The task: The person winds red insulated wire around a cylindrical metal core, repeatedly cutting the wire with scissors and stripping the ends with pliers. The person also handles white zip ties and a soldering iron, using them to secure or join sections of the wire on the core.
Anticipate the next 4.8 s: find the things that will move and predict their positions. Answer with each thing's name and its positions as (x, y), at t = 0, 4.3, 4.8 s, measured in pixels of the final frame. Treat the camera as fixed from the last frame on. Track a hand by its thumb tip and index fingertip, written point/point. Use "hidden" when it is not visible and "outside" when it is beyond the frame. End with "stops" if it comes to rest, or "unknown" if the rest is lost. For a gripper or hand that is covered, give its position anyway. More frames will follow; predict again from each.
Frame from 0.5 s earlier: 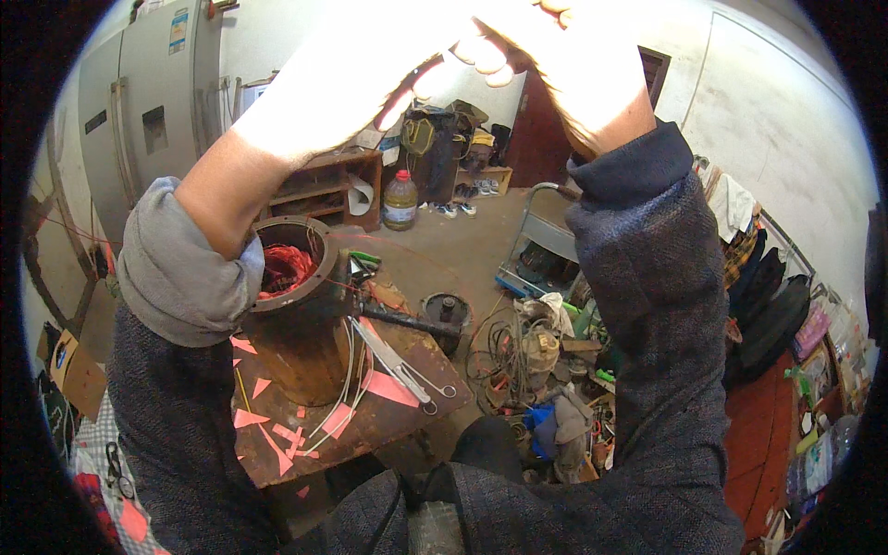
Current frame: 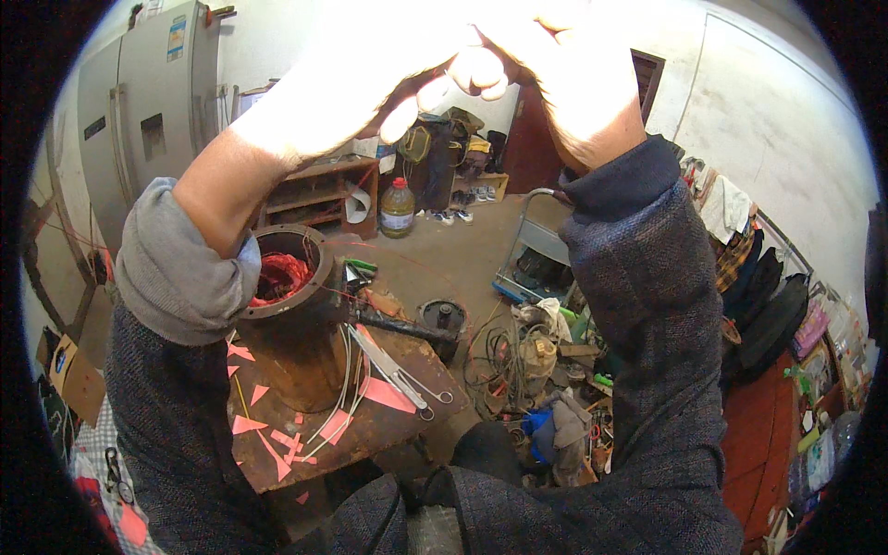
right hand: (501, 27)/(470, 10) (299, 245)/(307, 247) (301, 238)/(309, 243)

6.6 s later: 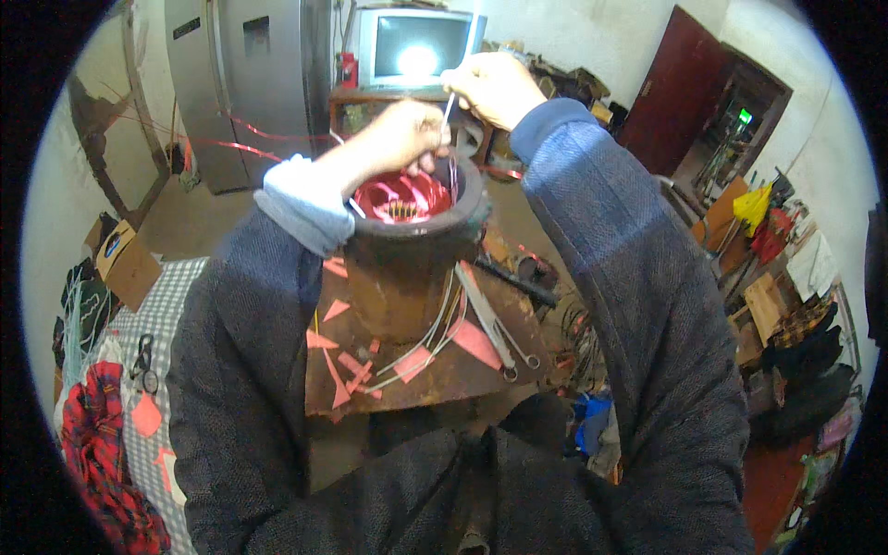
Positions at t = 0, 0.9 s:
white insulating sleeve: (461, 72) (449, 126)
right hand: (437, 74)/(450, 88) outside/(450, 19)

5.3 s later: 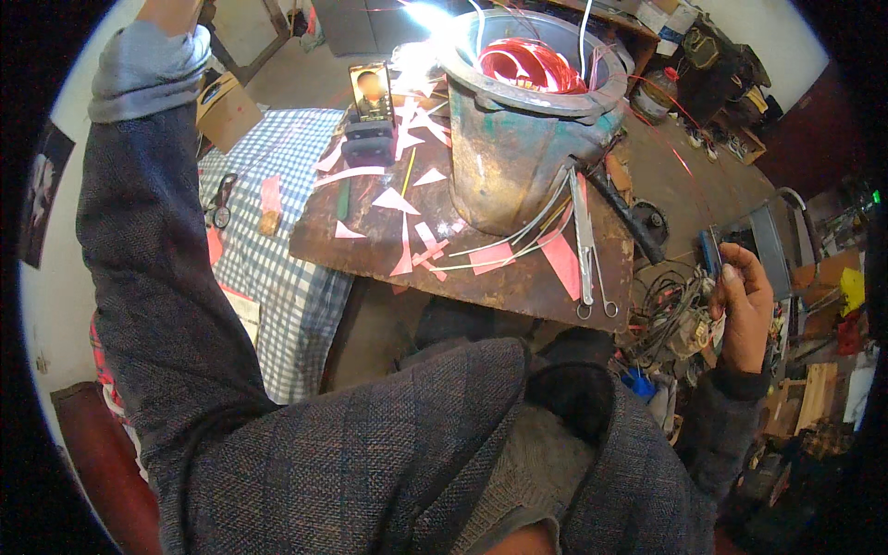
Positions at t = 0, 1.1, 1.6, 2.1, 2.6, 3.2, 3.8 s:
red wire lead with white sleeve: hidden (425, 26) (413, 16) (401, 14) (423, 10) hidden hidden
long red wire lead: (687, 169) (662, 147) stops
right hand: (729, 268)/(723, 251) (693, 435)/(696, 408) (571, 347)/(571, 333) (567, 335)/(565, 324) (558, 338)/(556, 327) (560, 341)/(556, 332) (557, 345)/(554, 335)

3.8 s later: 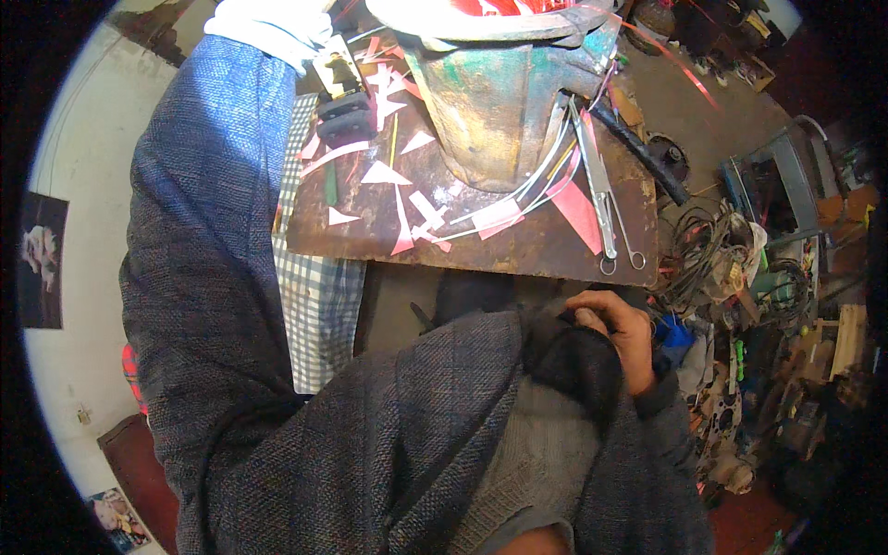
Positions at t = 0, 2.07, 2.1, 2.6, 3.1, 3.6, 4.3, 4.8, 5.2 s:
red wire lead with white sleeve: hidden hidden hidden hidden (271, 36) outside hidden hidden (327, 17)
left hand: outside (176, 43)/(194, 34) (175, 43)/(193, 34) (179, 39)/(196, 29) (197, 68)/(223, 55) outside outside outside outside
right hand: (579, 313)/(574, 302) (573, 312)/(569, 303) (573, 312)/(568, 303) (572, 313)/(568, 303) (570, 310)/(565, 302) (561, 310)/(559, 299) (573, 309)/(569, 296) stops

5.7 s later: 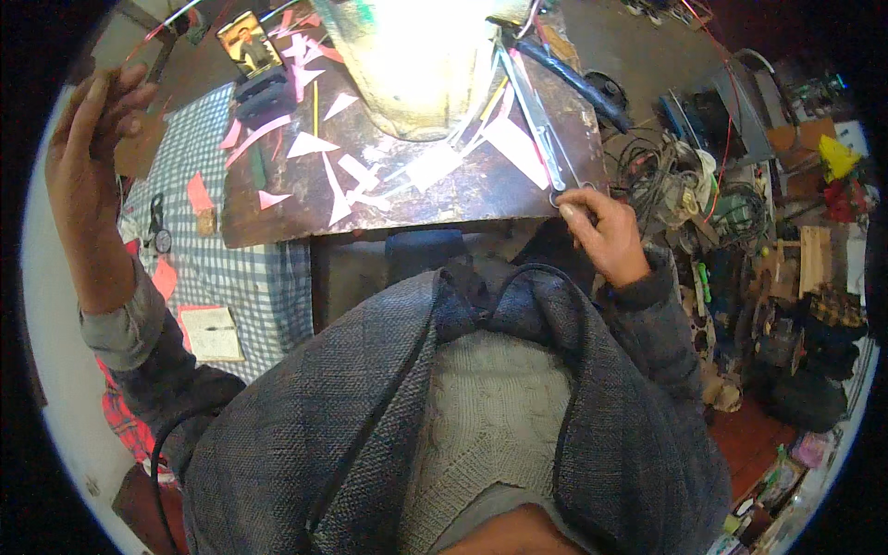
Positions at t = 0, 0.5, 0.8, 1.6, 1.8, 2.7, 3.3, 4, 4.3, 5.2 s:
green-handled scissors: outside outside outside hidden hidden hidden hidden outside (649, 35) (342, 123)
red wire lead with white sleeve: (160, 31) (168, 41) (172, 50) (180, 51) (183, 49) (180, 107) (211, 75) (203, 91) (229, 83) (270, 118)
left hand: (100, 95)/(118, 69) (114, 108)/(130, 89) (118, 112)/(135, 95) (127, 110)/(143, 91) (132, 104)/(145, 91) (150, 145)/(163, 121) (169, 128)/(194, 87) (173, 144)/(190, 121) (192, 145)/(205, 125) (266, 138)/(271, 122)
right hand: (567, 214)/(567, 206) (574, 187)/(580, 178) (575, 142)/(582, 133) (587, 84)/(590, 77) (593, 69)/(597, 62) (559, 14)/(560, 7) outside outside (660, 69)/(639, 69) (418, 171)/(411, 138)

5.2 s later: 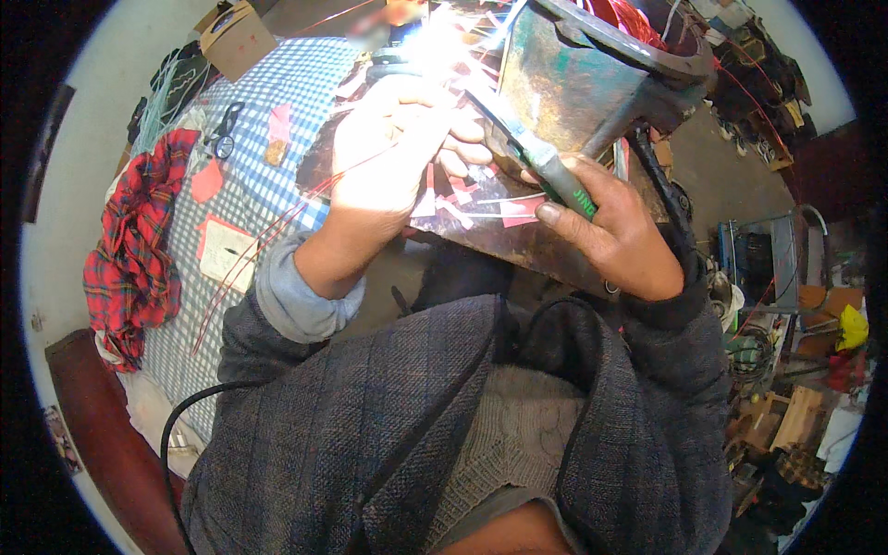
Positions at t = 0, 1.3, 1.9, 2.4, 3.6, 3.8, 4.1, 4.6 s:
green-handled scissors: (534, 150) (506, 127) (506, 120) (503, 122) (506, 122) (505, 121) (504, 118) (509, 124)
right hand: (548, 215)/(547, 183) (529, 175)/(543, 157) (529, 166)/(540, 145) (522, 171)/(537, 154) (524, 167)/(521, 127) (524, 170)/(518, 130) (524, 167)/(514, 124) (528, 174)/(510, 137)

